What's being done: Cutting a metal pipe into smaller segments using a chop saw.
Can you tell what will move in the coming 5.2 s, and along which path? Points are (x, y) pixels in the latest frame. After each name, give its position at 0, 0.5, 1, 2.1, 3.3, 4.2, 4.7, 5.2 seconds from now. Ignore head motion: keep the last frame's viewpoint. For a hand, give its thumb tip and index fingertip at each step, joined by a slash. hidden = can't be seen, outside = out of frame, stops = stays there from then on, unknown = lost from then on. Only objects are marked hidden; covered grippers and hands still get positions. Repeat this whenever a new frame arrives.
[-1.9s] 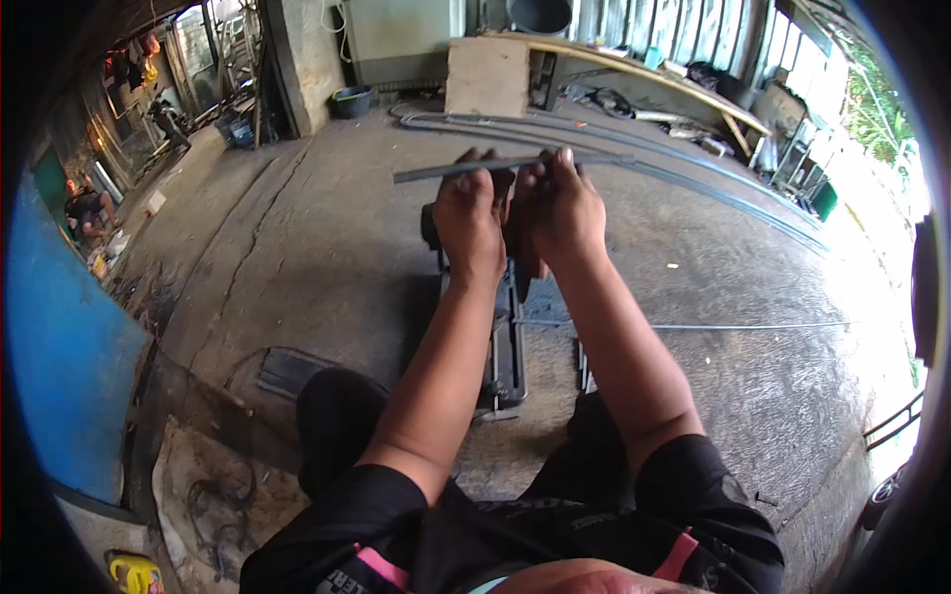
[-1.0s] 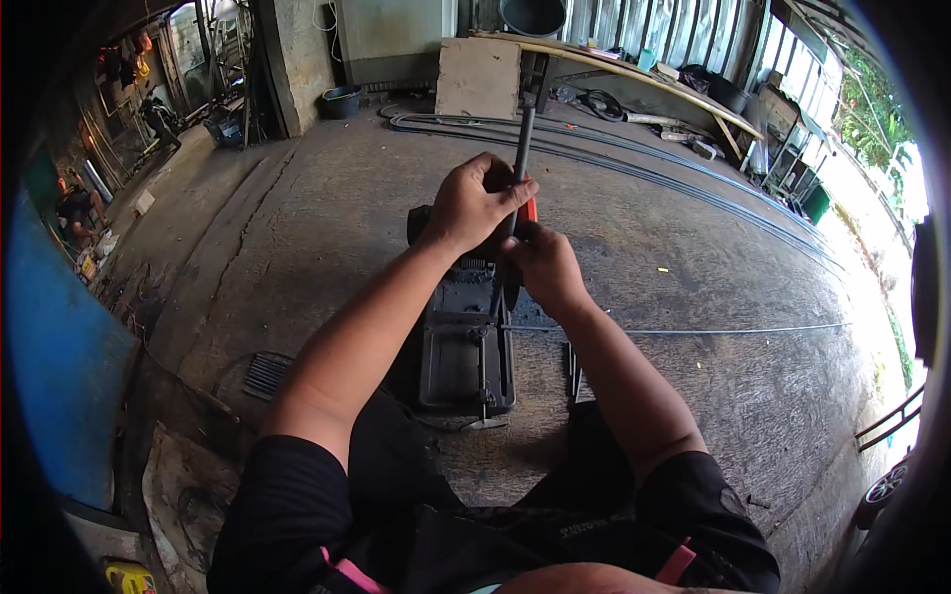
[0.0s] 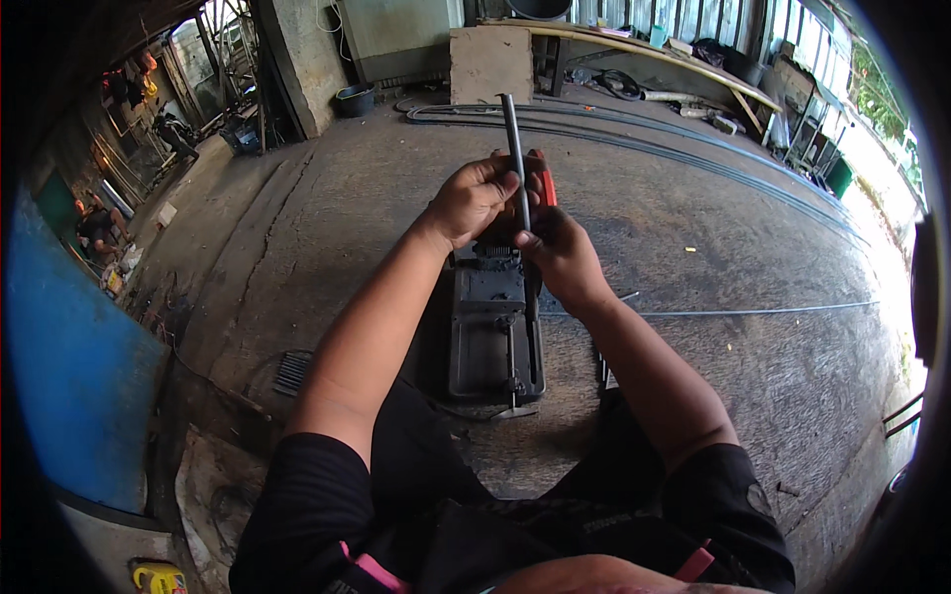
short gray metal pipe: (523, 208) (530, 224) (592, 316) (549, 350) (545, 354) (601, 300) (590, 306) (587, 305)
left hand: (515, 176)/(534, 164) (541, 178)/(540, 188) (498, 148)/(470, 138) (508, 168)/(503, 177) stops
right hand: (517, 235)/(523, 228) (535, 218)/(515, 227) (592, 299)/(583, 310) (551, 335)/(548, 356) (546, 336)/(534, 361) (582, 294)/(592, 301) (576, 300)/(592, 318) (570, 297)/(585, 314)

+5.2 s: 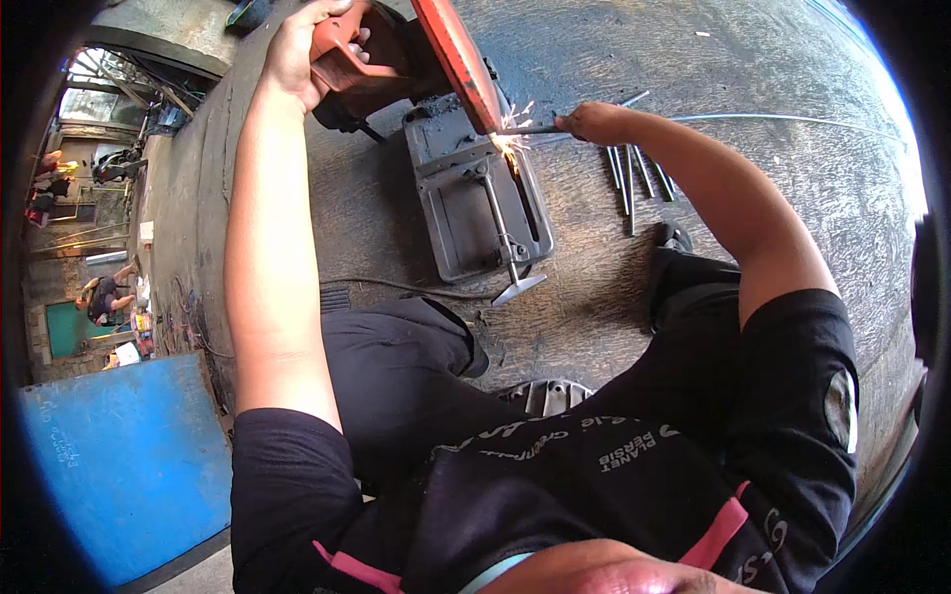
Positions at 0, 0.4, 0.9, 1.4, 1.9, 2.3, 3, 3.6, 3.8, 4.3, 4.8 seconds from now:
short gray metal pipe: (580, 126) (579, 127) (579, 127) (578, 127) (577, 121) (578, 121) (577, 119) (578, 118) (583, 118) (561, 183) (533, 221)
right hand: (551, 122)/(581, 137) (552, 122)/(584, 140) (551, 122)/(583, 139) (550, 125)/(579, 135) (549, 119)/(576, 131) (548, 119)/(577, 131) (549, 117)/(576, 129) (548, 113)/(580, 128) (553, 116)/(585, 132) (556, 172)/(546, 188) (522, 207)/(522, 220)

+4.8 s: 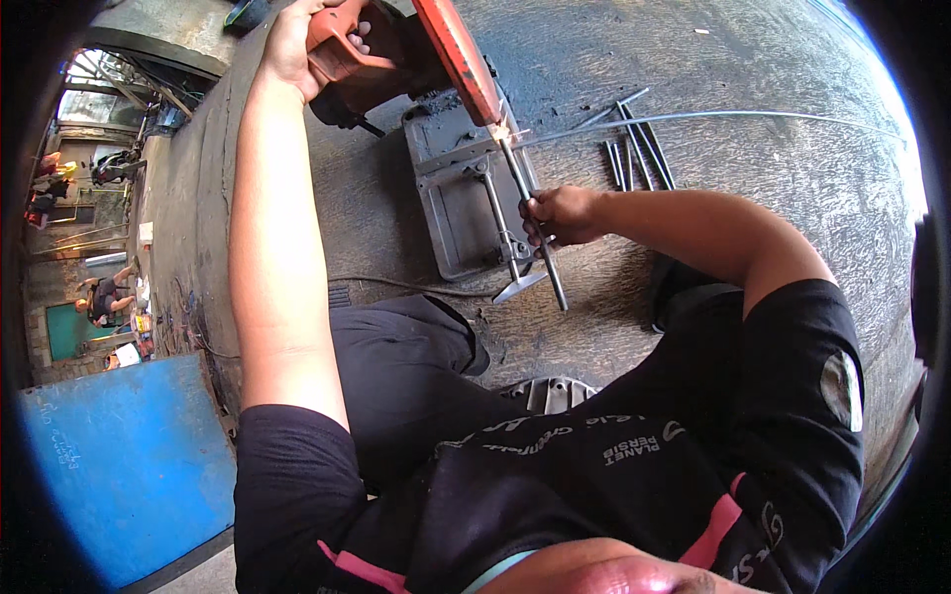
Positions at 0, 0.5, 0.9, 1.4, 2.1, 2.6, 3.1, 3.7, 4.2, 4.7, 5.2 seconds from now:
short gray metal pipe: (533, 218) (533, 212) (534, 213) (535, 212) (537, 208) (531, 205) (531, 206) (541, 195) (537, 205) (554, 191) (581, 116)
right hand: (522, 205)/(522, 218) (521, 205)/(524, 211) (518, 211)/(526, 216) (519, 213)/(532, 208) (518, 207)/(532, 189) (518, 202)/(524, 210) (522, 205)/(518, 211) (533, 192)/(529, 192) (529, 198)/(521, 199) (542, 185)/(535, 177) (561, 116)/(556, 117)

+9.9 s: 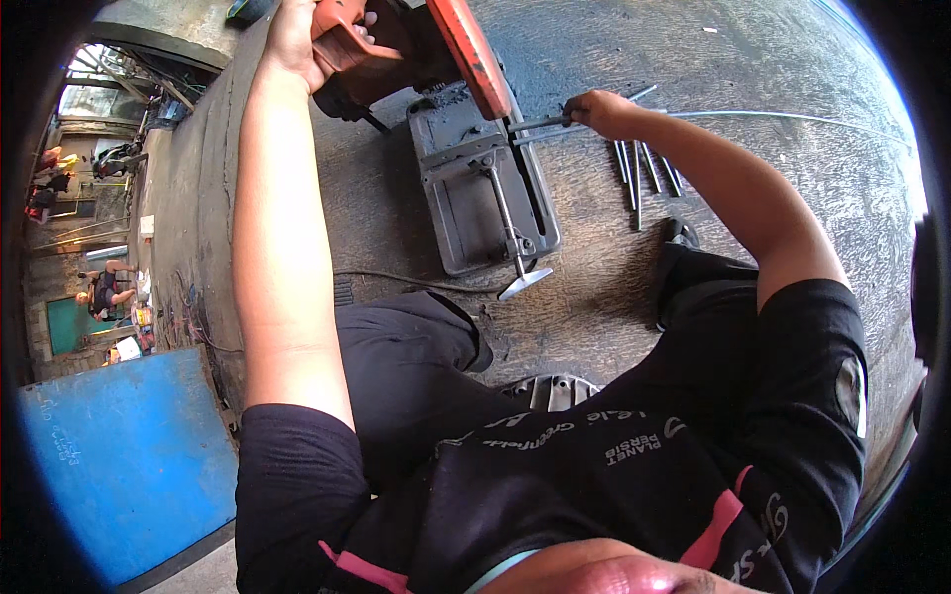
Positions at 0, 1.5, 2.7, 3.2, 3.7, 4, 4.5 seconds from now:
short gray metal pipe: (590, 116) (555, 194) (554, 189) (561, 187) stops
right hand: (572, 116)/(570, 116) (536, 187)/(536, 188) (536, 180)/(538, 181) (539, 171)/(543, 173) (540, 165)/(538, 173) stops

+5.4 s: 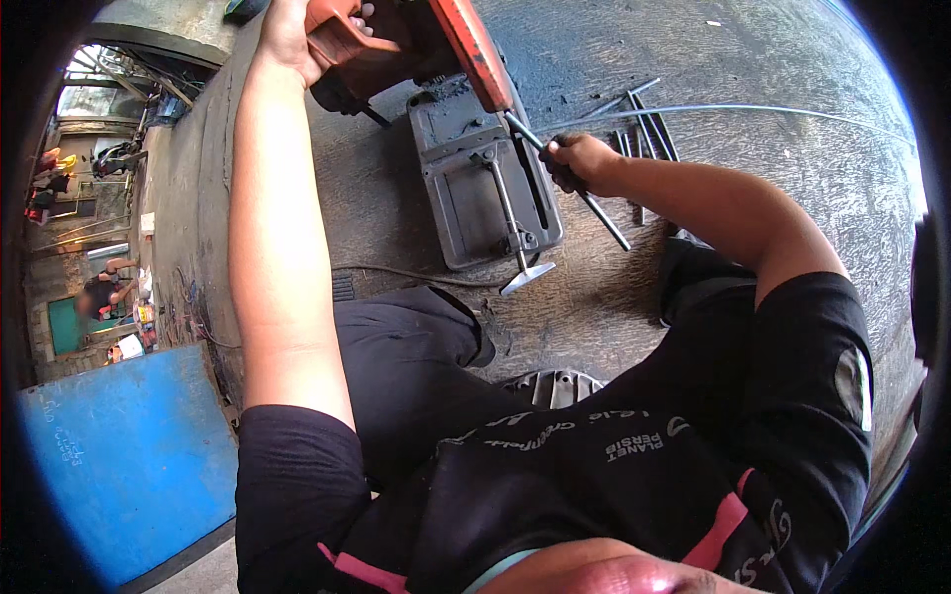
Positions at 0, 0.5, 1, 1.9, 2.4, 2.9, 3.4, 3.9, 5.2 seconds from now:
short gray metal pipe: (568, 177) (564, 185) (562, 190) (563, 176) (580, 153) (588, 102) stops
right hand: (547, 143)/(545, 160) (544, 150)/(540, 170) (542, 153)/(539, 171) (533, 157)/(544, 162) (547, 136)/(552, 148) (550, 106)/(558, 101) stops

